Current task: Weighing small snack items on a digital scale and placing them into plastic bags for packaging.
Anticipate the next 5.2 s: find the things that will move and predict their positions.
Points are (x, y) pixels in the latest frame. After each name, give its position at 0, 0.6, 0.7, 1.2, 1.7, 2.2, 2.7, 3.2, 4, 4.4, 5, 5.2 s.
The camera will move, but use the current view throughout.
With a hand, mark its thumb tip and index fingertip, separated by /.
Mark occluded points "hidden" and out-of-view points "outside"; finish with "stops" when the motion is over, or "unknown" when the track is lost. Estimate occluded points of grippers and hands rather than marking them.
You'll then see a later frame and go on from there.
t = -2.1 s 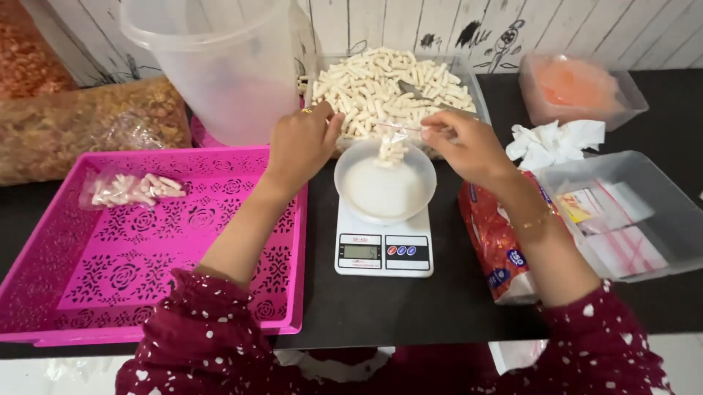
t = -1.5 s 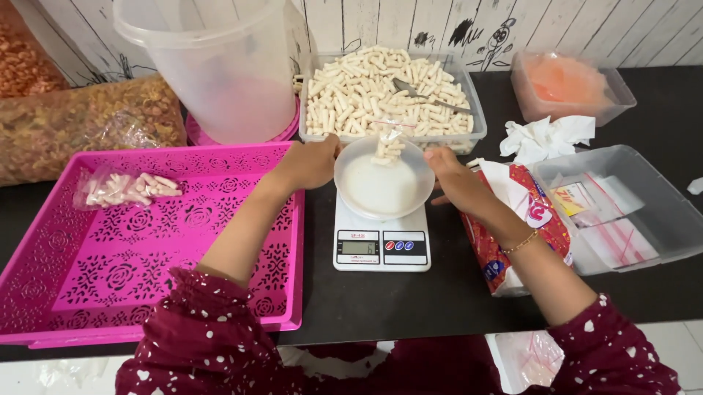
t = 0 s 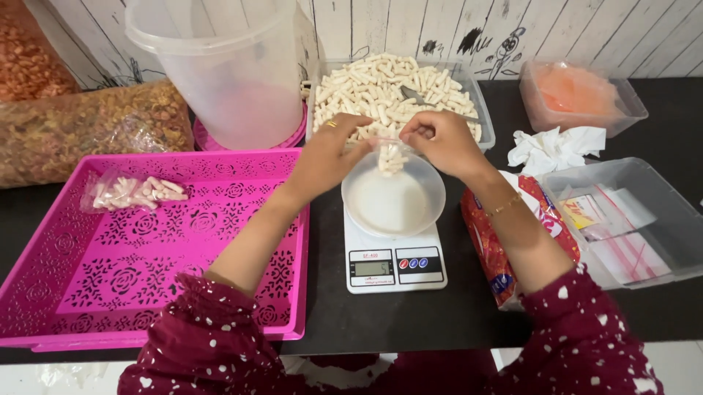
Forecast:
small zip bag of white snack sticks: (391, 156) (383, 168) (376, 146) (173, 191) stops
small clear zip bag with red seal: hidden hidden hidden hidden hidden hidden hidden (595, 191) (401, 86) (395, 87) stops
left hand: (370, 144)/(372, 121) (384, 154)/(384, 145) (370, 133)/(368, 124) (161, 159)/(156, 189) (181, 190)/(118, 160) (201, 181)/(104, 144) (508, 143)/(481, 142) (567, 189)/(569, 174) (398, 78)/(395, 69) (397, 84)/(390, 75) stops
right hand: (406, 138)/(401, 135) (393, 146)/(392, 133) (401, 146)/(404, 115) (485, 192)/(484, 161) (463, 227)/(451, 206) (480, 250)/(468, 235) (629, 201)/(633, 183) (614, 204)/(614, 195) (446, 50)/(445, 45) (389, 94)/(399, 87) (403, 85)/(397, 85) (403, 88)/(409, 72)

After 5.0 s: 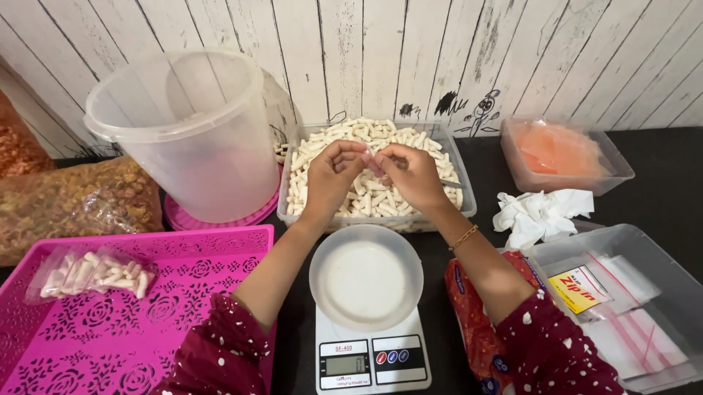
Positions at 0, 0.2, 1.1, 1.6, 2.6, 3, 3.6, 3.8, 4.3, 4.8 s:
small clear zip bag with red seal: (370, 162) (371, 163) (368, 162) (368, 168) (376, 180) (355, 164) (356, 168) (355, 166) (352, 167) (347, 168)
metal spoon: (446, 182) (446, 182) (446, 182) (446, 182) (446, 182) (446, 182) (419, 169) (415, 167) (427, 150) (415, 159)
left hand: (369, 158)/(365, 147) (367, 159)/(365, 149) (368, 170)/(363, 158) (372, 171)/(374, 161) (373, 185)/(375, 163) (376, 175)/(355, 162) (374, 175)/(356, 167) (374, 175)/(356, 167) (371, 174)/(354, 167) (366, 178)/(346, 171)
right hand: (378, 159)/(372, 160) (379, 162)/(383, 147) (383, 165)/(380, 165) (376, 171)/(369, 157) (368, 188)/(362, 176) (416, 140)/(417, 141) (451, 160)/(453, 172) (444, 179)/(454, 180) (450, 126)/(449, 137) (448, 146)/(437, 151)

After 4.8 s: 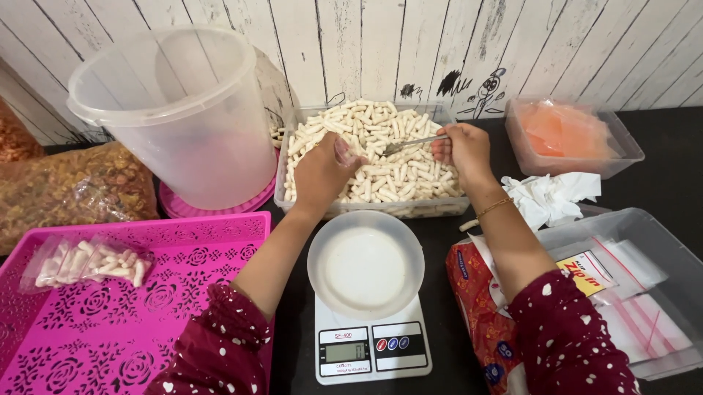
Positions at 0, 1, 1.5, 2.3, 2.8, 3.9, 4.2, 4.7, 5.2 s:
metal spoon: (415, 143) (366, 129) (376, 119) (417, 143) (413, 132) (372, 116) (372, 117) (387, 106) (388, 110)
left hand: (365, 163)/(343, 156) (371, 145)/(343, 131) (376, 143)/(343, 131) (366, 149)/(344, 141) (367, 155)/(343, 150) (367, 144)/(338, 142) (371, 143)/(340, 137) (370, 138)/(343, 138) (372, 140)/(343, 131)
right hand: (450, 129)/(438, 134) (387, 114)/(381, 124) (420, 94)/(411, 101) (453, 127)/(441, 133) (459, 116)/(446, 123) (413, 95)/(400, 103) (414, 95)/(403, 102) (441, 85)/(427, 95) (440, 85)/(427, 95)

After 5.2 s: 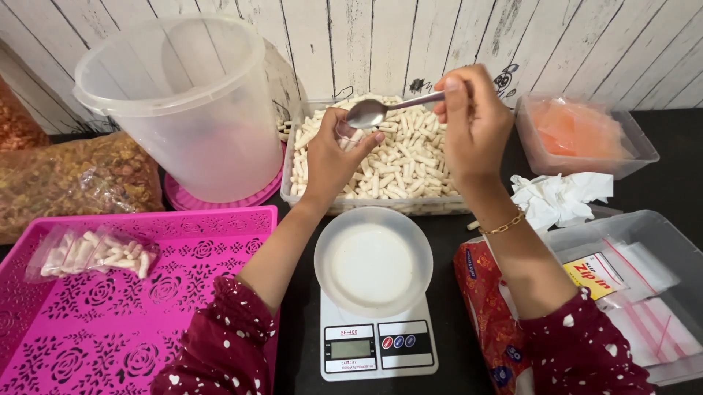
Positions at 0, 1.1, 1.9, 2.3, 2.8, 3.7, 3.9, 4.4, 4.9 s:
small clear zip bag with red seal: (350, 137) (346, 139) (359, 150) (361, 154) (353, 131) (347, 139) stops
metal spoon: (400, 105) (389, 114) (415, 120) (413, 123) (440, 108) (414, 135) (420, 123) (390, 109) (402, 93)
left hand: (381, 136)/(351, 126) (379, 132)/(347, 122) (398, 154)/(377, 136) (400, 158)/(383, 143) (370, 137)/(356, 114) (371, 137)/(345, 134) (378, 143)/(349, 139) (379, 145)/(347, 137) (375, 133)/(351, 136)
right hand: (454, 80)/(440, 90) (438, 97)/(424, 108) (478, 74)/(467, 93) (469, 75)/(456, 95) (501, 83)/(485, 93) (458, 125)/(444, 129) (470, 111)/(456, 115) (437, 83)/(422, 92) (463, 74)/(447, 82)

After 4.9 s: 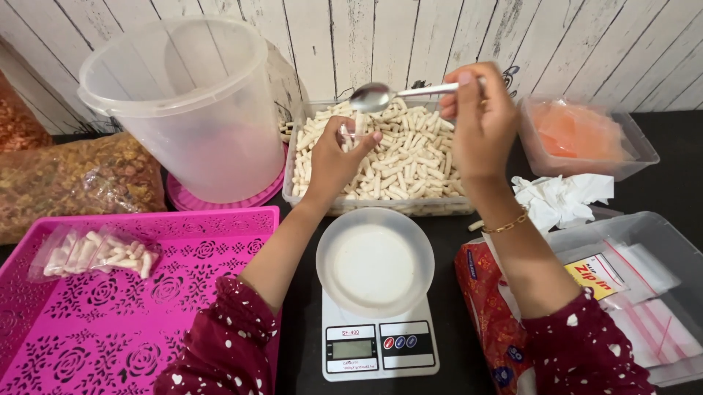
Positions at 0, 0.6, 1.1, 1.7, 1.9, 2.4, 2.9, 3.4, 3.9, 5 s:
small clear zip bag with red seal: (353, 136) (357, 139) (365, 148) (364, 151) (367, 153) (376, 147) (372, 150) (377, 150) (378, 156) (377, 227)
metal spoon: (405, 93) (416, 109) (434, 108) (423, 118) (427, 118) (434, 133) (424, 146) hidden hidden (302, 346)
left hand: (378, 133)/(354, 137) (388, 141)/(362, 142) (395, 155)/(368, 143) (399, 161)/(377, 142) (402, 163)/(380, 138) (374, 142)/(374, 132) (371, 138)/(373, 125) (378, 139)/(381, 122) (383, 134)/(388, 122) (319, 196)/(318, 191)
right hand: (466, 75)/(450, 83) (464, 75)/(450, 88) (487, 62)/(471, 81) (476, 74)/(460, 85) (476, 75)/(462, 88) (476, 111)/(467, 115) (443, 156)/(447, 150) (396, 142)/(386, 126) (392, 144)/(387, 135) (400, 212)/(398, 192)

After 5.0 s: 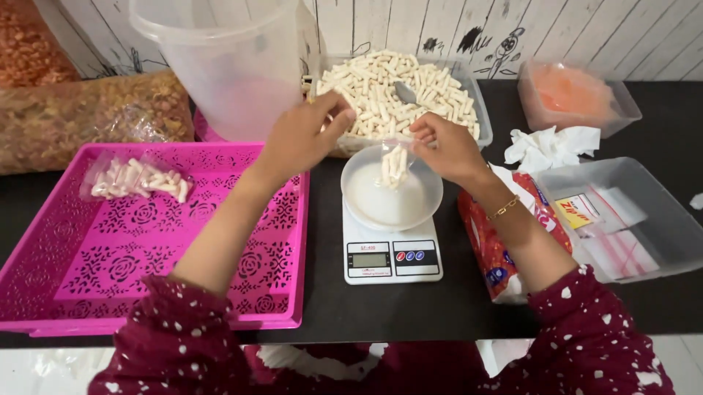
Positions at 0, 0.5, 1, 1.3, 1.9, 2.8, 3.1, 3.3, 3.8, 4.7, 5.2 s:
small clear zip bag with red seal: (394, 162) (393, 166) (362, 157) (353, 154) (349, 152) (351, 158) (351, 158) (351, 158) (359, 159) (394, 154) (397, 154)
left hand: (356, 117)/(351, 116) (347, 138)/(341, 132) (378, 167)/(379, 127) (368, 150)/(366, 133) (360, 142)/(360, 128) (366, 148)/(364, 135) (364, 148)/(363, 134) (366, 147)/(364, 132) (379, 171)/(375, 129) (341, 124)/(339, 101) (341, 124)/(341, 104)
right hand: (416, 148)/(414, 131) (414, 139)/(414, 128) (377, 148)/(380, 145) (389, 245)/(389, 243) (418, 265)/(401, 261) (416, 266)/(402, 262) (417, 265)/(403, 262) (418, 246)/(407, 249) (376, 164)/(378, 153) (414, 138)/(416, 126) (426, 140)/(425, 128)

